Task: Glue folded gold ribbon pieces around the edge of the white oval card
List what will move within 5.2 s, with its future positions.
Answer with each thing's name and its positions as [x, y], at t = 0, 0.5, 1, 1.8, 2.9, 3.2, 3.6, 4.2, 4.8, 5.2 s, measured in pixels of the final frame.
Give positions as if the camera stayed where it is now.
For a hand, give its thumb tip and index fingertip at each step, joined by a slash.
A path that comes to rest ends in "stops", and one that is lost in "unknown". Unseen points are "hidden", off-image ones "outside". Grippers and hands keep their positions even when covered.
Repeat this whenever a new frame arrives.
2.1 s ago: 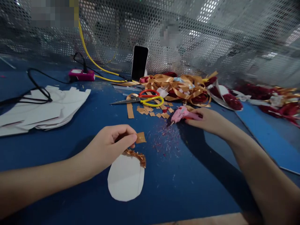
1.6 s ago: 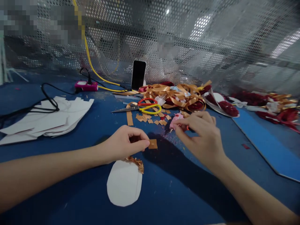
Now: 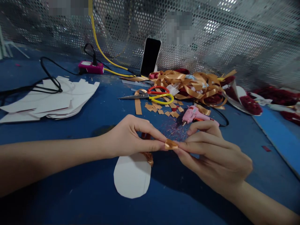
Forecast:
small gold ribbon piece: [171, 145] [169, 145] [167, 146] [167, 146] [166, 143] [170, 143] [169, 147] [169, 148] [164, 129] [161, 121]
left hand: [166, 148]/[169, 144] [164, 146]/[166, 145] [163, 145]/[165, 148] [164, 146]/[166, 148] [160, 142]/[162, 143] [166, 144]/[168, 143] [167, 147]/[166, 150] [167, 150]/[165, 152] [166, 129]/[162, 133] [163, 121]/[160, 129]
right hand: [175, 143]/[176, 150] [171, 143]/[175, 151] [170, 143]/[172, 149] [172, 142]/[174, 149] [169, 142]/[171, 145] [173, 143]/[174, 147] [171, 145]/[175, 144] [171, 147]/[170, 144] [186, 142]/[179, 134] [185, 141]/[179, 134]

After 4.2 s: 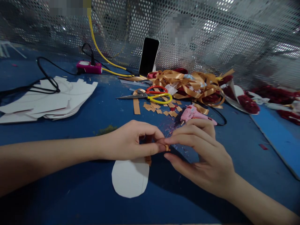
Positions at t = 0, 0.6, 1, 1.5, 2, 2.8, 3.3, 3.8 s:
red and yellow handled scissors: [147, 96] [147, 96] [147, 96] [147, 96] [147, 96] [152, 84] [215, 80] [190, 135]
small gold ribbon piece: [167, 148] [162, 128] [158, 120] [155, 122] [161, 126] [154, 115] [153, 111] hidden
left hand: [164, 149]/[162, 151] [163, 129]/[160, 132] [160, 120]/[157, 128] [154, 118]/[150, 129] [161, 128]/[158, 133] [153, 113]/[151, 124] [155, 109]/[150, 120] [161, 117]/[157, 125]
right hand: [169, 147]/[168, 143] [183, 141]/[176, 133] [183, 140]/[176, 133] [182, 139]/[174, 133] [173, 101]/[167, 102] [164, 90]/[164, 87] [190, 104]/[212, 96] [172, 152]/[196, 129]

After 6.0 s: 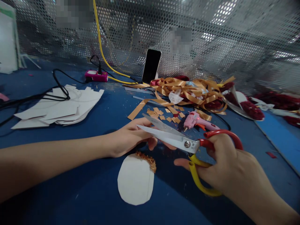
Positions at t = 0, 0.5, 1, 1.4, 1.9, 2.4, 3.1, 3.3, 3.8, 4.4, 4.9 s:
pink hot glue gun: [197, 121] [197, 121] [197, 121] [197, 121] [197, 121] [197, 121] [198, 121] [198, 121] [187, 115] [181, 126] [181, 126]
red and yellow handled scissors: [189, 144] [210, 130] [165, 106] [148, 97] stops
white oval card: [136, 179] [136, 179] [136, 179] [136, 179] [137, 173] [149, 157] [152, 163] stops
small gold ribbon piece: hidden [164, 131] [167, 138] [164, 130] [158, 126] [149, 114] [150, 116] [149, 115] hidden hidden hidden
left hand: [166, 131]/[160, 136] [168, 128]/[163, 137] [171, 141]/[164, 143] [166, 129]/[161, 139] [156, 122]/[156, 131] [149, 114]/[149, 123] [148, 114]/[148, 125] [148, 113]/[147, 125] [147, 114]/[147, 126] [148, 115]/[148, 126] [149, 116]/[148, 127]
right hand: [184, 157]/[204, 142] [189, 147]/[214, 131] unknown

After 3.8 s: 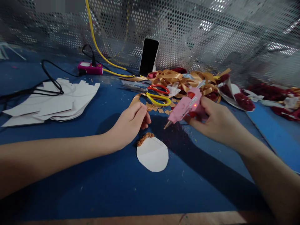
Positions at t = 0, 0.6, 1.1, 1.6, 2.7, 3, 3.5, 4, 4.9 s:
pink hot glue gun: [187, 106] [182, 117] [181, 118] [181, 118] [205, 115] [200, 116] stops
small gold ribbon piece: hidden hidden hidden hidden [157, 113] [161, 116] [161, 121] [156, 134] [154, 135]
left hand: [147, 107]/[147, 119] [148, 108]/[148, 119] [150, 109]/[149, 120] [150, 109]/[149, 121] [155, 111]/[155, 122] [160, 115]/[158, 124] [160, 120]/[161, 126] [147, 129]/[158, 128] [147, 148]/[161, 128]
right hand: [187, 118]/[200, 117] [180, 126]/[188, 125] [181, 125]/[189, 126] [183, 125]/[190, 126] [206, 116]/[211, 113] [176, 122]/[171, 119] [166, 123]/[163, 122] [163, 136]/[156, 138] [159, 136]/[155, 140]

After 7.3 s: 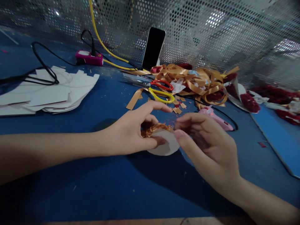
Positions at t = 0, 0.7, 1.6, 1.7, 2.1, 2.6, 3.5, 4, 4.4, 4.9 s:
white oval card: [163, 141] [154, 145] [151, 165] [150, 165] [153, 166] [153, 167] [157, 166] [158, 165] [158, 166] [162, 167]
small gold ribbon piece: [170, 128] [158, 127] [158, 144] [157, 144] [157, 144] [157, 145] [157, 143] [157, 143] [157, 144] hidden
left hand: [162, 141]/[170, 113] [154, 134]/[160, 116] [153, 141]/[158, 143] [153, 141]/[157, 143] [151, 140]/[156, 144] [152, 141]/[156, 144] [151, 139]/[153, 143] [151, 139]/[153, 143] [151, 139]/[153, 143] [161, 131]/[163, 132]
right hand: [177, 133]/[177, 122] [175, 128]/[172, 129] [163, 146]/[163, 147] [163, 145]/[163, 147] [164, 144]/[161, 148] [165, 146]/[161, 150] [164, 146]/[160, 149] [164, 144]/[159, 147] [161, 147]/[158, 150] [166, 165]/[167, 149]

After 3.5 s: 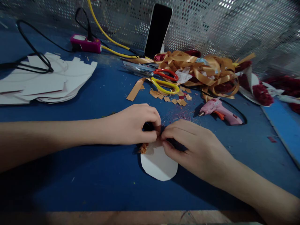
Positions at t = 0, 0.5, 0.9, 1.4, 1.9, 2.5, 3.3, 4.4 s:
white oval card: [159, 159] [160, 159] [160, 160] [163, 159] [163, 160] [168, 157] [160, 124] [180, 115]
left hand: [153, 132]/[155, 136] [153, 132]/[155, 136] [153, 132]/[155, 136] [164, 124]/[166, 125] [164, 112]/[164, 109] [154, 95]/[158, 99] [146, 91]/[144, 89] [178, 117]/[163, 125]
right hand: [166, 139]/[162, 143] [167, 137]/[161, 141] [164, 140]/[160, 143] [168, 158]/[170, 143] [172, 183]/[165, 151] [178, 183]/[171, 147] [168, 142]/[165, 119] [193, 133]/[237, 109]

